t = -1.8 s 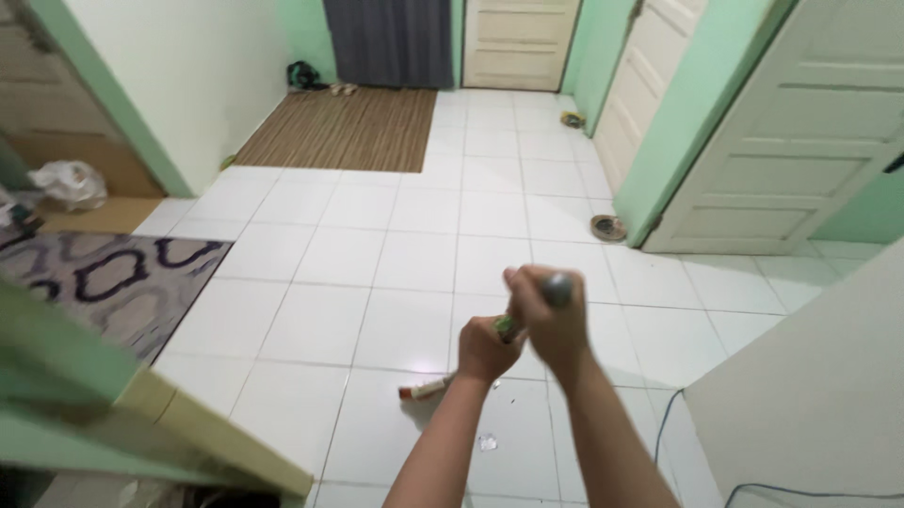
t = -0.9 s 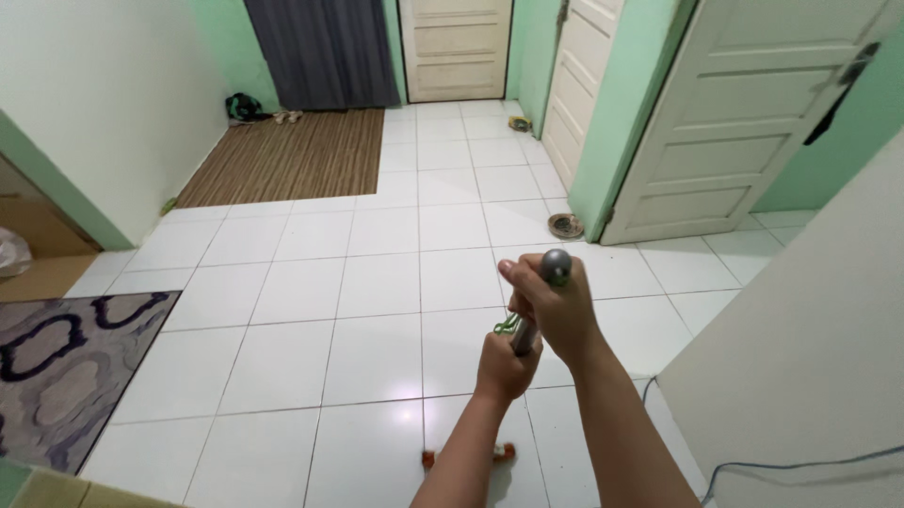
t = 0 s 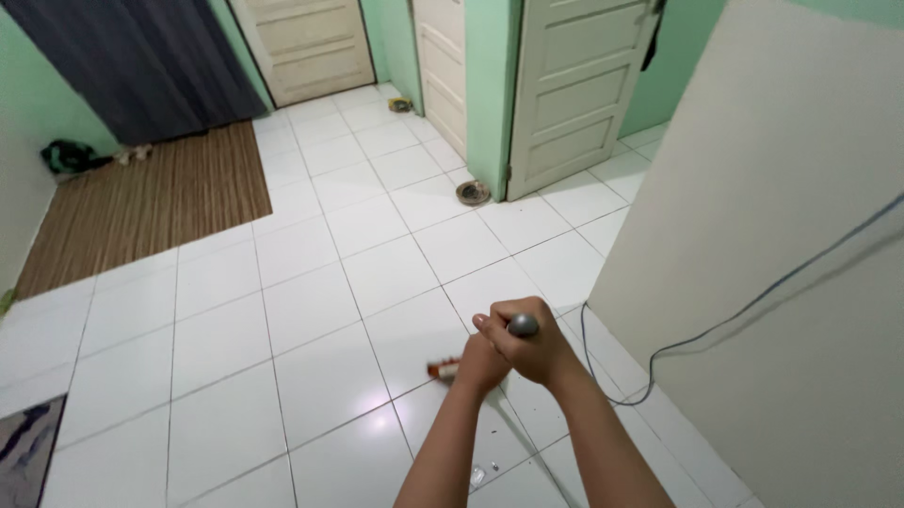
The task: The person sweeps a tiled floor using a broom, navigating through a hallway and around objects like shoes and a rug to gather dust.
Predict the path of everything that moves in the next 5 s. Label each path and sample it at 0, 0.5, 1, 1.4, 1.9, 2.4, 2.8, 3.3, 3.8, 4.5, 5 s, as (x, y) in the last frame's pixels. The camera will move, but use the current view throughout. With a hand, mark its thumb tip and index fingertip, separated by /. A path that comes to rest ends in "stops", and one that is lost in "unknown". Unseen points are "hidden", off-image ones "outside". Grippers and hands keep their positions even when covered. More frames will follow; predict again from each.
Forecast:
broom with orange bristles and grey handle: (497, 340) (532, 375) (552, 393) (640, 415) (615, 369) (723, 403) (745, 406) (662, 398) (745, 366) (655, 314) (683, 300)
left hand: (512, 338)/(510, 345) (547, 363)/(545, 377) (571, 395)/(570, 395) (657, 410)/(641, 423) (614, 375)/(614, 376) (728, 412)/(708, 412) (743, 399)/(723, 409) (663, 394)/(658, 392) (742, 369)/(723, 376) (664, 337)/(664, 338) (695, 322)/(677, 328)
right hand: (479, 320)/(509, 346) (532, 324)/(555, 375) (550, 394)/(550, 414) (647, 353)/(676, 403) (638, 391)/(640, 400) (750, 363)/(770, 408) (801, 352)/(818, 408) (689, 391)/(698, 418) (778, 294)/(804, 345) (671, 297)/(671, 320) (710, 242)/(714, 282)

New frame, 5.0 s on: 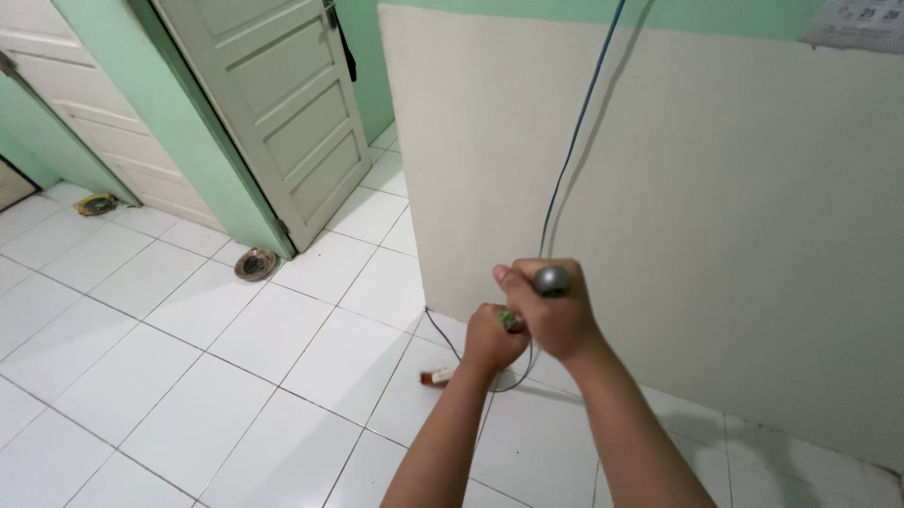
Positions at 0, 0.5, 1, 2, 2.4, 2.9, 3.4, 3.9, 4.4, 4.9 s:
broom with orange bristles and grey handle: (510, 322) (510, 337) (533, 333) (497, 397) (559, 410) (508, 452) (582, 438) (597, 450) (484, 476) outside
left hand: (525, 320)/(516, 334) (525, 337)/(523, 345) (548, 339)/(543, 348) (504, 372)/(501, 386) (564, 388)/(550, 405) (518, 432)/(512, 440) (598, 413)/(592, 417) (595, 424)/(592, 435) (508, 454)/(502, 451) (544, 500)/outside
right hand: (504, 273)/(529, 312) (516, 318)/(535, 347) (525, 283)/(552, 324) (499, 386)/(523, 412) (560, 374)/(606, 418) (532, 462)/(561, 482) (605, 439)/(631, 473) (619, 425)/(659, 478) (518, 507)/outside outside

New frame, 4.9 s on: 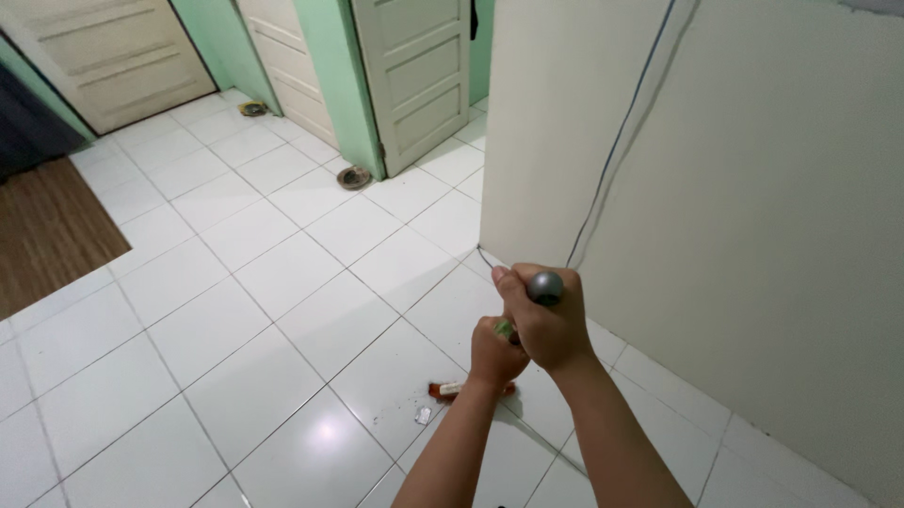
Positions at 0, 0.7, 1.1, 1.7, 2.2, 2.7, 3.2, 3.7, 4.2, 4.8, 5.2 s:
broom with orange bristles and grey handle: (506, 332) (399, 371) (433, 365) (328, 372) (367, 367) (379, 383) (314, 495) (373, 488) outside (472, 471) (505, 416)
left hand: (532, 330)/(525, 341) (427, 364)/(421, 364) (461, 358)/(454, 379) (363, 354)/(363, 362) (378, 360)/(382, 365) (394, 348)/(396, 365) (335, 467)/(332, 466) (397, 450)/(397, 454) (393, 485)/(384, 485) (494, 436)/(486, 455) (512, 388)/(502, 408)
right hand: (500, 271)/(516, 313) (393, 382)/(414, 397) (391, 328)/(416, 357) (327, 380)/(354, 389) (339, 363)/(373, 361) (332, 360)/(383, 363) outside outside/(383, 484) outside (448, 472)/(503, 481) (499, 394)/(546, 419)

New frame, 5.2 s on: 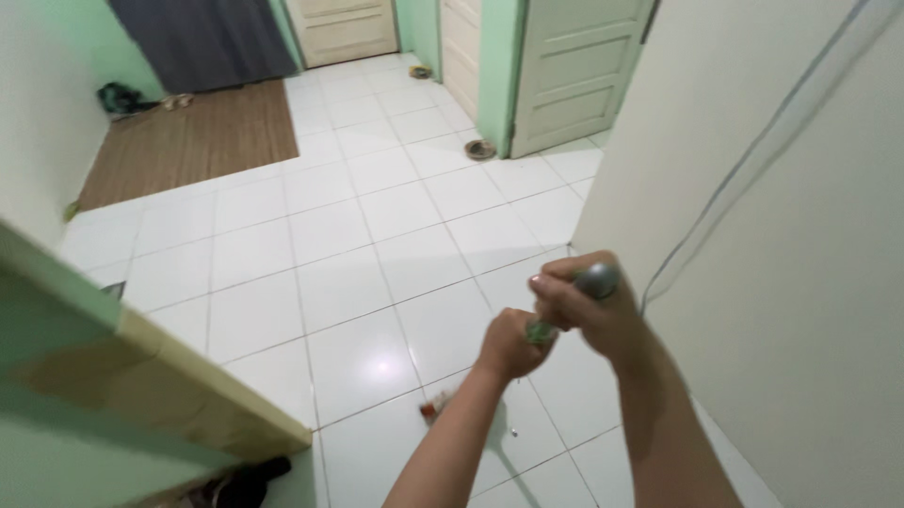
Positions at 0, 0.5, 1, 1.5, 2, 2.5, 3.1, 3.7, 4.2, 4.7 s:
broom with orange bristles and grey handle: (538, 332) (545, 328) (619, 300) (560, 291) (634, 316) (612, 338) (683, 375) (744, 367) (819, 435) (878, 448)
left hand: (554, 330)/(538, 346) (558, 337)/(549, 341) (631, 310)/(623, 318) (570, 322)/(568, 300) (651, 347)/(624, 357) (633, 368)/(624, 365) (698, 410)/(673, 413) (763, 406)/(752, 408) (822, 460)/(809, 459) (881, 476)/(848, 471)
right hand: (541, 280)/(575, 316) (559, 306)/(574, 333) (642, 232)/(667, 274) (575, 288)/(577, 306) (650, 247)/(671, 291) (624, 309)/(620, 343) (715, 312)/(724, 363) (766, 353)/(757, 385) (866, 385)/(865, 431) outside

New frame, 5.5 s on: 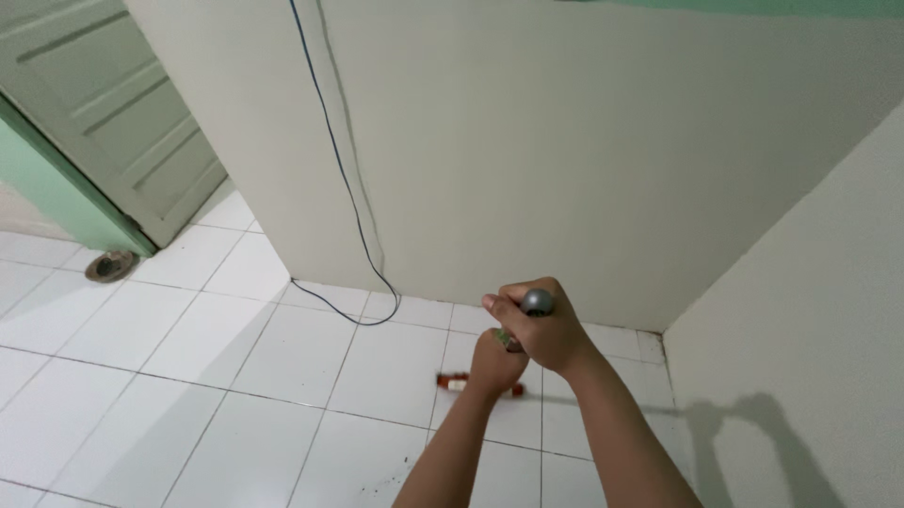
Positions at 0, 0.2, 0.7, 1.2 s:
broom with orange bristles and grey handle: (508, 340) (499, 363) (410, 382) (441, 424)
left hand: (526, 344)/(521, 355) (519, 363)/(517, 374) (443, 392)/(439, 390) (466, 407)/(460, 421)
right hand: (488, 301)/(522, 331) (472, 311)/(505, 348) (394, 421)/(409, 437) (408, 399)/(445, 442)

